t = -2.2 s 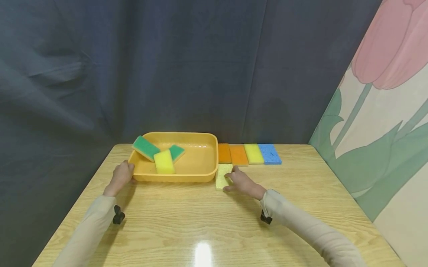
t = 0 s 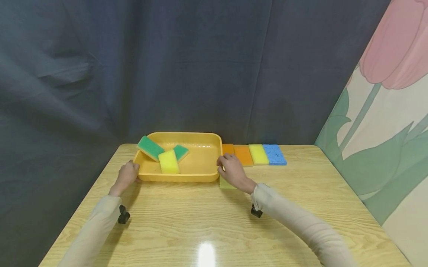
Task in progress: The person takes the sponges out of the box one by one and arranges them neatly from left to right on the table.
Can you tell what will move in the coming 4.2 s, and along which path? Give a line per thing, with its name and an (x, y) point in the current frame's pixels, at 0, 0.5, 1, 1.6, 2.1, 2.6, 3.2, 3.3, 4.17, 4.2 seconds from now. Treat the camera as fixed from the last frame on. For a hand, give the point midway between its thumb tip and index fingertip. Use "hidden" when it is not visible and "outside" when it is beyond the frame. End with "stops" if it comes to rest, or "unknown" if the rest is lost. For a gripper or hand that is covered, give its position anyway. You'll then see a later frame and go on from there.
right hand: (224, 166) (216, 165) (207, 165) (196, 165) (188, 164) (183, 164) (181, 167) stops

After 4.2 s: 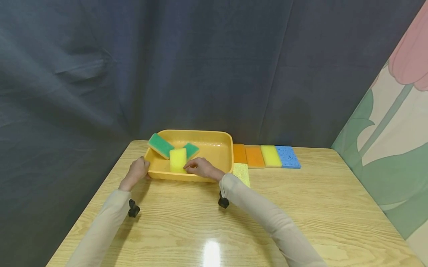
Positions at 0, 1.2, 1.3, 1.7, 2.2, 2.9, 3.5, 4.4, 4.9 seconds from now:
bright yellow sponge: (178, 161) (182, 161) (182, 161) (182, 161) (182, 160) (184, 159) (192, 155) (202, 148) (209, 147)
right hand: (190, 169) (195, 168) (195, 168) (195, 164) (195, 164) (197, 162) (204, 160) (215, 152) (222, 151)

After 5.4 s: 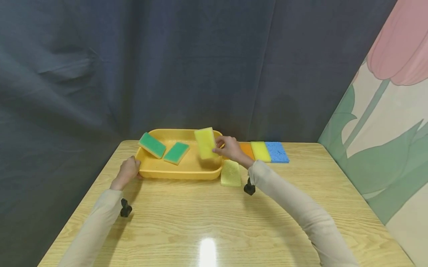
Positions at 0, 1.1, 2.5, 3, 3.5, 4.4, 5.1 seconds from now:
bright yellow sponge: (206, 143) (220, 143) (246, 160) (252, 171) (252, 177) (250, 176) (248, 172)
right hand: (219, 147) (233, 144) (257, 154) (263, 163) (262, 170) (258, 171) (257, 168)

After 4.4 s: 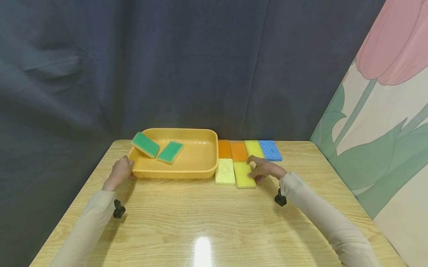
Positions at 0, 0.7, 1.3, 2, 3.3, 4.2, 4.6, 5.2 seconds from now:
right hand: (252, 169) (251, 166) (251, 164) (248, 162) (229, 152) (209, 151) (202, 152) (191, 155)

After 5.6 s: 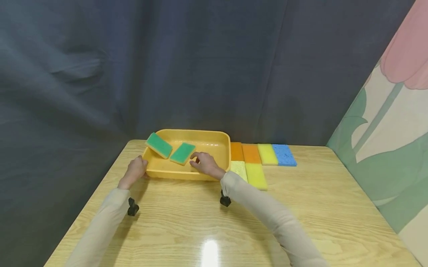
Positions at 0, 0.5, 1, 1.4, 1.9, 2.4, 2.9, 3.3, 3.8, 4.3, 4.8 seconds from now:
green-topped sponge: (183, 154) (183, 154) (183, 154) (182, 154) (185, 158) (187, 160) stops

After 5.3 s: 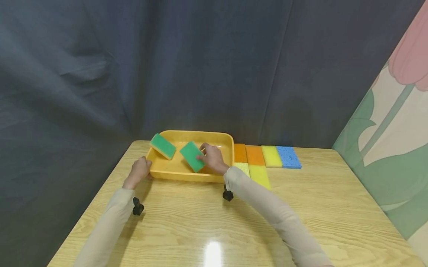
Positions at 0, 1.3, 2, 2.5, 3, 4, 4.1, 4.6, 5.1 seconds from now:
green-topped sponge: (193, 156) (213, 145) (225, 144) (237, 144) (252, 143) (279, 165) (280, 167) (282, 178) (280, 180)
right hand: (203, 153) (222, 140) (234, 139) (247, 139) (262, 140) (290, 159) (291, 161) (292, 173) (291, 177)

